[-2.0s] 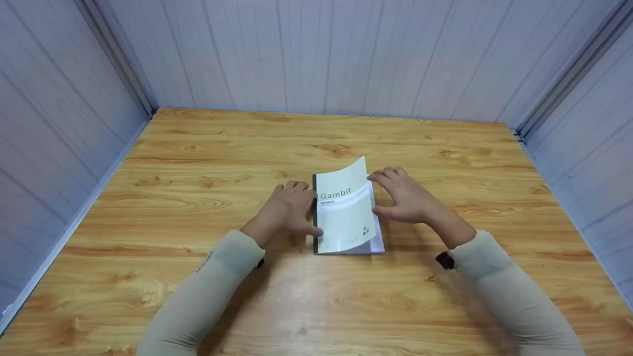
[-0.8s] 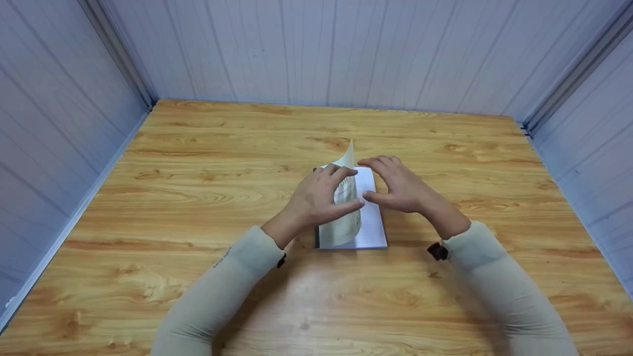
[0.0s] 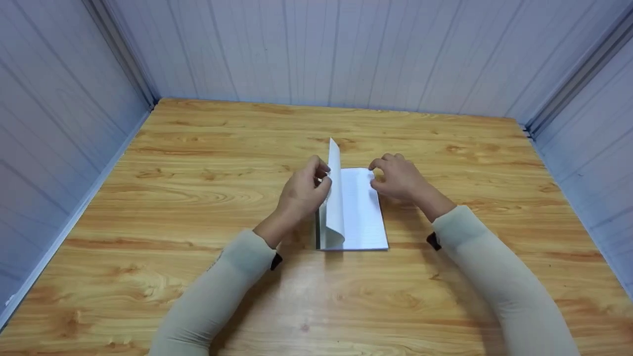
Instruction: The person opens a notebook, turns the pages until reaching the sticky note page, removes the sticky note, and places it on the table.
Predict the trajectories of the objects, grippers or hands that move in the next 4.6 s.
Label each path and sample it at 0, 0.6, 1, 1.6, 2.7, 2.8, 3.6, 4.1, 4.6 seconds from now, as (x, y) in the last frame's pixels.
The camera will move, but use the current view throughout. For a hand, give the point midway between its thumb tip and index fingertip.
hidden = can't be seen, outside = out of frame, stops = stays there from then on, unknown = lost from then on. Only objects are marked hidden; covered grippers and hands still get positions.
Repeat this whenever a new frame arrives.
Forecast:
right hand: (368, 174) (366, 177) (364, 178) (364, 171) (359, 167) (356, 169) (331, 185) (342, 181) (360, 179)

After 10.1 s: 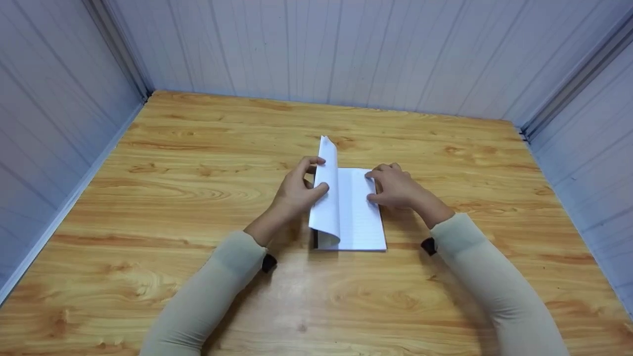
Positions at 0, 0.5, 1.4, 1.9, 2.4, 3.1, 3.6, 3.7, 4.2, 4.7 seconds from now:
right hand: (363, 185) (362, 186) (361, 185) (360, 184) (368, 177) (358, 170) (350, 173) (347, 175) (336, 183) (331, 184)

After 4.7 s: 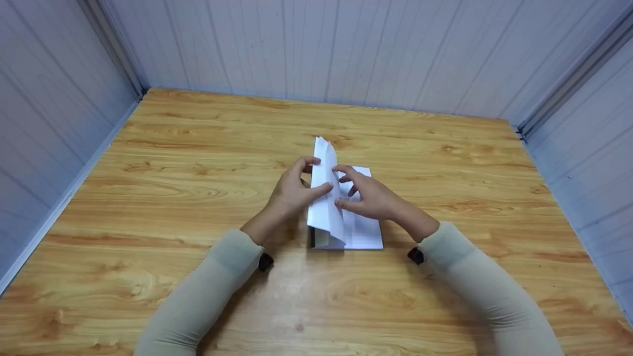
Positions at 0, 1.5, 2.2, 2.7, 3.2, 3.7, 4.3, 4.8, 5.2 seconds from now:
right hand: (329, 183) (357, 181) (357, 185) (356, 186) (354, 186) (354, 185) (360, 176) (369, 166) (361, 167)

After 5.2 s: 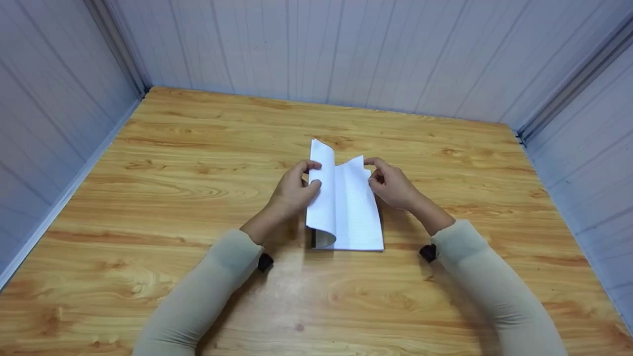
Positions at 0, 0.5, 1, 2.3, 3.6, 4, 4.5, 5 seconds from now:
left hand: (316, 173) (315, 171) (318, 169) (321, 169) (300, 163) (296, 163) (293, 163) (290, 163)
right hand: (363, 168) (352, 170) (341, 173) (333, 177) (352, 180) stops

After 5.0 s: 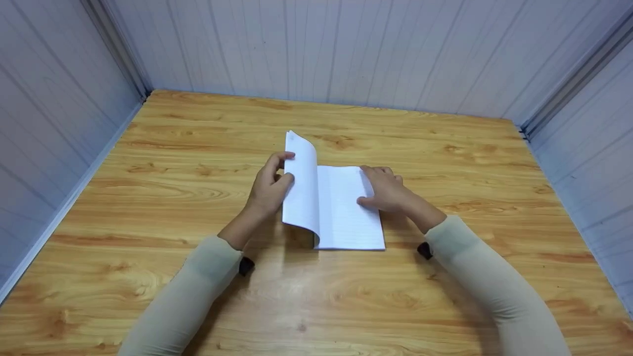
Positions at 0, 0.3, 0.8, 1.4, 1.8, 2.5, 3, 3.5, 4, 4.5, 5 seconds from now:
right hand: (356, 181) (355, 178) (361, 169) (368, 165) (361, 166) (346, 174) (332, 182) (320, 187) (316, 188) (343, 178) (356, 176)

